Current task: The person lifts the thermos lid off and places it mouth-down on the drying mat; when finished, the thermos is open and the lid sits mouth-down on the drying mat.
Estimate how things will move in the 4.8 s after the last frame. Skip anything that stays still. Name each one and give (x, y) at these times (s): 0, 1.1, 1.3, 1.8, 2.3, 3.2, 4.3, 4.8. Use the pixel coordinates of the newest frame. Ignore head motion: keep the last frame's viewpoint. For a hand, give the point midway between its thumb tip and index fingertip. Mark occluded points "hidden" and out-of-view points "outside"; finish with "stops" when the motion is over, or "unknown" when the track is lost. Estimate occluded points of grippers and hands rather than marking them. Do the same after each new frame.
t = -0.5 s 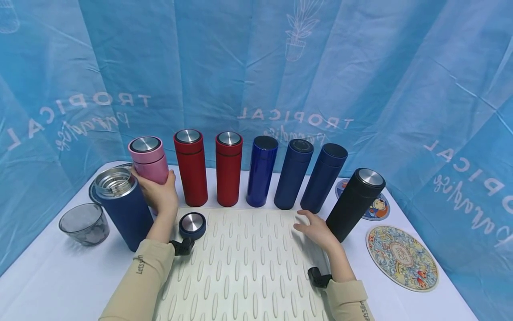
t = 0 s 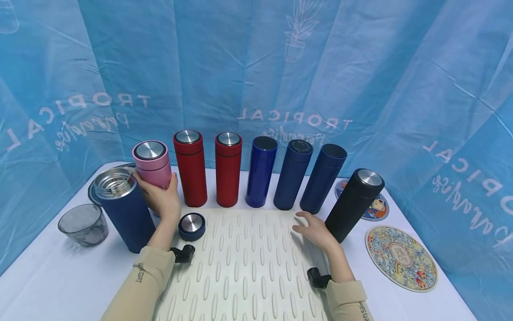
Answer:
pink thermos body: (158, 180) (195, 191) (201, 196) (208, 207) (210, 212) (215, 219) stops
pink thermos lid: (151, 154) (223, 169) (235, 177) (256, 199) (261, 211) (266, 220) stops
left hand: (151, 170) (202, 184) (211, 190) (225, 202) (230, 211) (239, 220) stops

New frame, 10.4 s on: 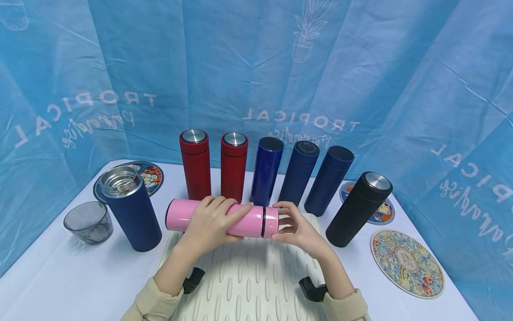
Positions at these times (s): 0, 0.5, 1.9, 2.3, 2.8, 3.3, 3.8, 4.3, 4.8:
pink thermos body: (215, 218) (215, 219) (215, 219) (217, 220) (216, 219) (217, 220) (213, 210) (194, 182) (183, 180)
pink thermos lid: (272, 223) (272, 222) (272, 224) (274, 225) (273, 223) (278, 223) (284, 219) stops
left hand: (243, 221) (243, 221) (243, 222) (244, 224) (244, 223) (243, 222) (232, 206) (201, 177) (182, 175)
right hand: (267, 220) (268, 213) (270, 209) (267, 215) (267, 220) (271, 224) (278, 221) stops

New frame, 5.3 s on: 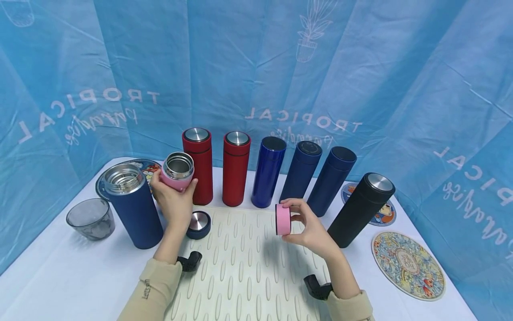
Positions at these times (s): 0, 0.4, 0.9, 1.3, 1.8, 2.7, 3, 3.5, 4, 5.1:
pink thermos body: (176, 179) (168, 176) (161, 176) stops
pink thermos lid: (283, 219) (283, 219) (281, 220) (272, 219) (240, 220) (222, 226) stops
left hand: (173, 174) (164, 166) (154, 163) stops
right hand: (277, 220) (276, 221) (275, 221) (265, 218) (230, 216) (214, 223) (212, 222) (214, 217) (243, 202) (298, 206)

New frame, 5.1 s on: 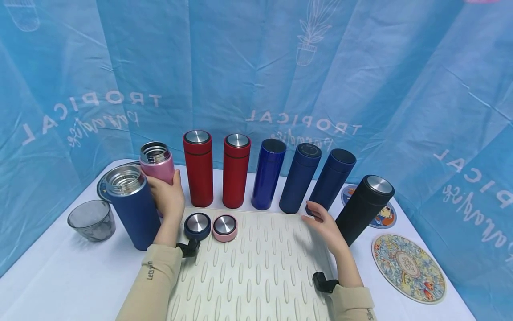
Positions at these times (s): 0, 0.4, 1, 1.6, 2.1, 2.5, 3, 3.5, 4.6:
red thermos body: (200, 173) (200, 173) (200, 173) (200, 173) (200, 172) (200, 173) (204, 177) (208, 187) (219, 201)
red thermos lid: (197, 141) (197, 141) (197, 141) (197, 141) (197, 141) (198, 144) (200, 148) (210, 161) (263, 196)

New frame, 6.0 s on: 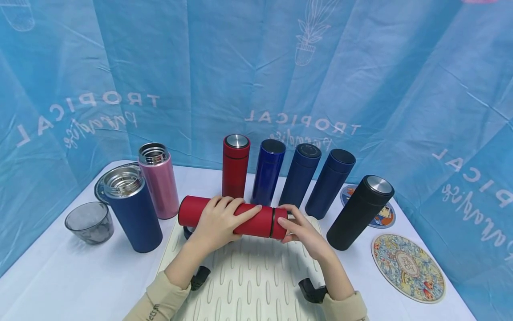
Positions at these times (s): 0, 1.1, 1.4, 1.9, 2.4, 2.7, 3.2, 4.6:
right hand: (273, 213) (269, 220) (268, 223) (270, 218) stops

